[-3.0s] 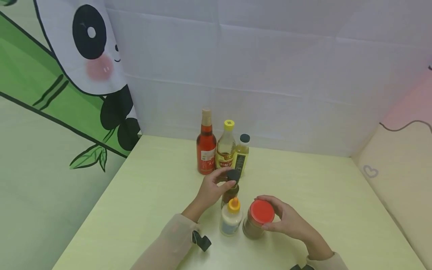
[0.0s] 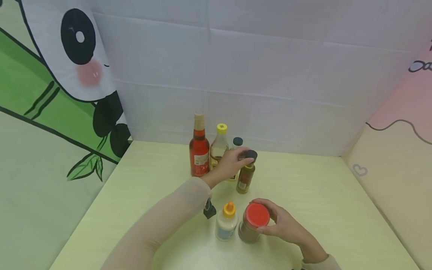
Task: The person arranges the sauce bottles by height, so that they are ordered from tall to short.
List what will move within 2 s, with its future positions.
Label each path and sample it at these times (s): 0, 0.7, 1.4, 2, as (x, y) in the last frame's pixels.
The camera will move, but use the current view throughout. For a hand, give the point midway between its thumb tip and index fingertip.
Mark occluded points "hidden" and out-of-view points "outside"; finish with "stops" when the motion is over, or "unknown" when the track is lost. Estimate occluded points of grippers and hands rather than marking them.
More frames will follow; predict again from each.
left hand: (246, 155) (250, 153) (250, 148) (249, 147)

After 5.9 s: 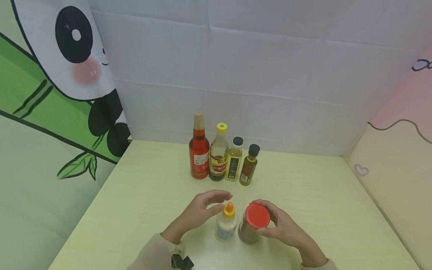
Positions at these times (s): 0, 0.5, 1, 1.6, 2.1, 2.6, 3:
white squeeze bottle with orange cap: (227, 222) (227, 222) (227, 222) (227, 222) (227, 221) (228, 211) (231, 201)
left hand: (222, 199) (224, 207) (225, 210) (224, 209) (225, 208) (226, 195) (229, 185)

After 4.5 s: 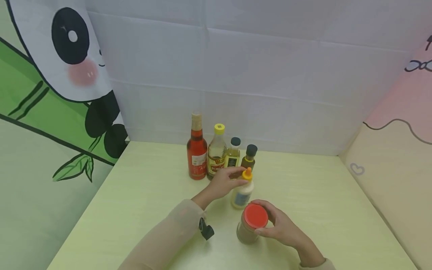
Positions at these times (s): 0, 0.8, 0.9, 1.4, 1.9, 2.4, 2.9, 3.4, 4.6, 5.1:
white squeeze bottle with orange cap: (243, 191) (251, 187) (252, 186) (258, 184) (261, 182) (264, 179) (265, 178) stops
jar with red lid: (252, 224) (252, 225) (252, 225) (252, 225) (251, 225) (251, 225) (252, 225) (253, 225) (253, 225) (260, 219)
left hand: (241, 175) (251, 172) (252, 171) (259, 170) (263, 168) (266, 166) (266, 164) (265, 161) stops
right hand: (246, 214) (247, 215) (247, 214) (247, 215) (246, 215) (246, 215) (247, 215) (247, 215) (248, 215) (255, 208)

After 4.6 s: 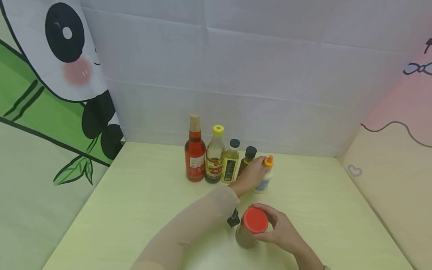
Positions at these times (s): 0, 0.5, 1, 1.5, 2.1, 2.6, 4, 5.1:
jar with red lid: (251, 227) (258, 221) (271, 207) (276, 198) (278, 191) (278, 186) (278, 179) (279, 179)
right hand: (246, 217) (253, 210) (267, 195) (273, 185) (275, 178) (276, 173) (276, 168) (276, 167)

